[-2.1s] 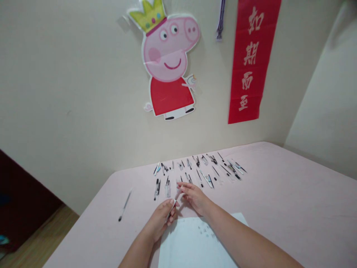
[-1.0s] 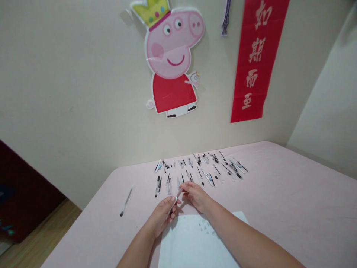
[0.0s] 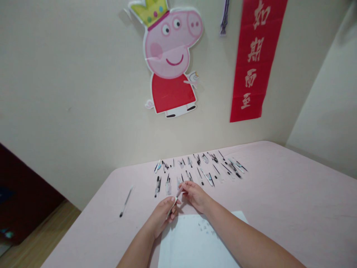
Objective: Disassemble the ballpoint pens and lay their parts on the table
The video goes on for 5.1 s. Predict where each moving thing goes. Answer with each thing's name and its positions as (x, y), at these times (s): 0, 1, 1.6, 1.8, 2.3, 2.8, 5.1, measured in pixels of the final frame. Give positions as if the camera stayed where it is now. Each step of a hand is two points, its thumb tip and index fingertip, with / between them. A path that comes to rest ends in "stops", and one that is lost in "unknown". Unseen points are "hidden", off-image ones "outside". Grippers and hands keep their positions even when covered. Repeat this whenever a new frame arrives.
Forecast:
translucent pink pen section: (180, 191) (189, 181) (180, 198) (187, 191) hidden hidden hidden
left hand: (176, 197)/(179, 204) (174, 195)/(177, 200) (175, 195)/(177, 201) (174, 195)/(177, 201) (174, 193)/(176, 193) (174, 194)/(175, 193) unknown
right hand: (182, 184)/(182, 186) (191, 175)/(189, 177) (178, 190)/(174, 190) (185, 180)/(181, 181) (174, 191)/(172, 193) (172, 197)/(169, 193) (177, 193)/(172, 185)

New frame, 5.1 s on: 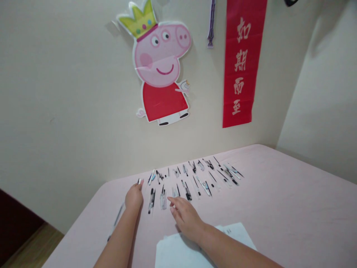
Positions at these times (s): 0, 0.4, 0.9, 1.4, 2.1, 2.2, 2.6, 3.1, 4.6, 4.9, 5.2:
clear ballpoint pen with black end cap: (117, 218) (117, 218) (117, 218) (123, 208) (155, 206) (168, 212) (180, 216) (176, 222) (177, 231) (174, 229) (170, 226)
right hand: (172, 208)/(167, 200) (172, 208)/(166, 200) (171, 220)/(172, 226) (172, 223)/(171, 228) (173, 210)/(171, 216) (176, 201)/(174, 208) (187, 199)/(189, 205) (181, 216)/(182, 216) (182, 228)/(180, 226) (183, 221)/(182, 220) (189, 214)/(187, 214)

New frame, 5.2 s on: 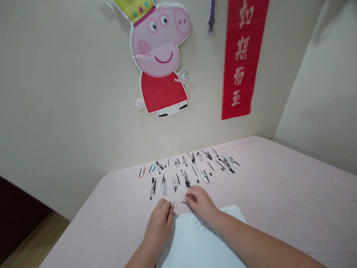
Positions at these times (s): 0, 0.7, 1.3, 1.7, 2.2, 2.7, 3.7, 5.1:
clear ballpoint pen with black end cap: (171, 208) (163, 204) (167, 200) (168, 201) (168, 201) (168, 202) (168, 202) (167, 197)
left hand: (172, 208)/(174, 214) (158, 193)/(160, 197) (166, 200)/(164, 196) (165, 200)/(164, 198) (165, 200)/(163, 198) (164, 200)/(164, 198) (164, 200)/(164, 199) (156, 197)/(156, 197)
right hand: (188, 199)/(186, 199) (185, 198)/(184, 205) (183, 202)/(185, 211) (181, 206)/(184, 206) (182, 205)/(183, 206) (181, 207)/(183, 205) (183, 205)/(183, 206) (186, 199)/(185, 204)

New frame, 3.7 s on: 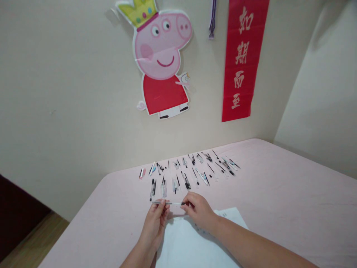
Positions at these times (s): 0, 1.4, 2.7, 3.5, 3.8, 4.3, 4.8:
clear ballpoint pen with black end cap: (168, 203) (167, 199) (170, 214) (173, 225) (179, 227) (180, 231) (180, 234)
left hand: (164, 202)/(164, 200) (156, 198)/(156, 199) (166, 205)/(165, 206) (173, 208)/(173, 205) (176, 209)/(177, 206) stops
right hand: (183, 207)/(183, 207) (186, 201)/(185, 206) (186, 202)/(182, 201) (186, 200)/(181, 201) (181, 210)/(174, 212) (179, 211)/(175, 211) (176, 221)/(172, 219)

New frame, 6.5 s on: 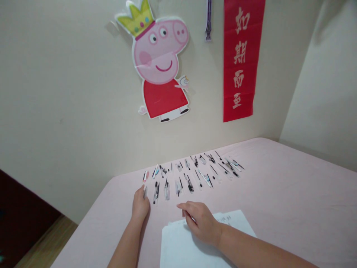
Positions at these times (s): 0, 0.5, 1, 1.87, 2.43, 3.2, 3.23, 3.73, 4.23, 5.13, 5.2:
white and pale blue pen barrel: (235, 165) (235, 165) (235, 165) (235, 165) (235, 165) (233, 164) (233, 164) (234, 164) (215, 167) (197, 196) (197, 196)
left hand: (144, 197)/(145, 186) (148, 192)/(147, 182) (193, 236)/(197, 239) (198, 246)/(206, 245) (198, 246)/(208, 246) unknown
right hand: (187, 215)/(177, 209) (187, 215)/(177, 210) (192, 209)/(184, 209) (191, 208)/(184, 207) (198, 199)/(190, 198) (238, 168)/(238, 168) (239, 168)/(238, 168) (241, 170)/(239, 170) (221, 173)/(217, 171) (239, 166)/(239, 165) (241, 166)/(243, 165)

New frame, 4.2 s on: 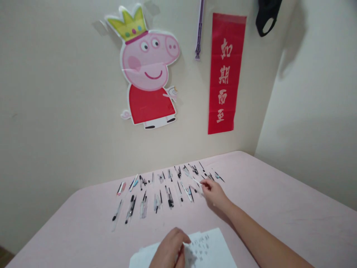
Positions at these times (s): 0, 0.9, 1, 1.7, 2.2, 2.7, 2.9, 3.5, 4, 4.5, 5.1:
white and pale blue pen barrel: (197, 181) (175, 216) (176, 216) (173, 214) (162, 209) (161, 209) (161, 208) (165, 211) (167, 211) (174, 214) (174, 210)
black ink refill: (220, 177) (220, 177) (221, 178) (220, 177) (196, 192) (188, 202) (189, 203) (193, 202) (191, 200) (183, 209) hidden
left hand: (180, 248)/(191, 241) (172, 221)/(176, 222) (172, 221)/(176, 222) (169, 219)/(172, 221) (160, 214)/(162, 213) (159, 213)/(161, 212) (159, 213)/(161, 213) (161, 216)/(165, 216) (161, 217)/(166, 216) (170, 221)/(175, 218) (170, 217)/(174, 217)
right hand: (203, 187)/(199, 185) (221, 179)/(221, 179) (222, 180)/(224, 179) (226, 181)/(227, 183) (201, 193)/(201, 194) (199, 204)/(196, 205) (199, 204)/(197, 206) (203, 199)/(202, 203) (200, 196)/(200, 200) (185, 209)/(185, 212) (218, 179)/(213, 176)

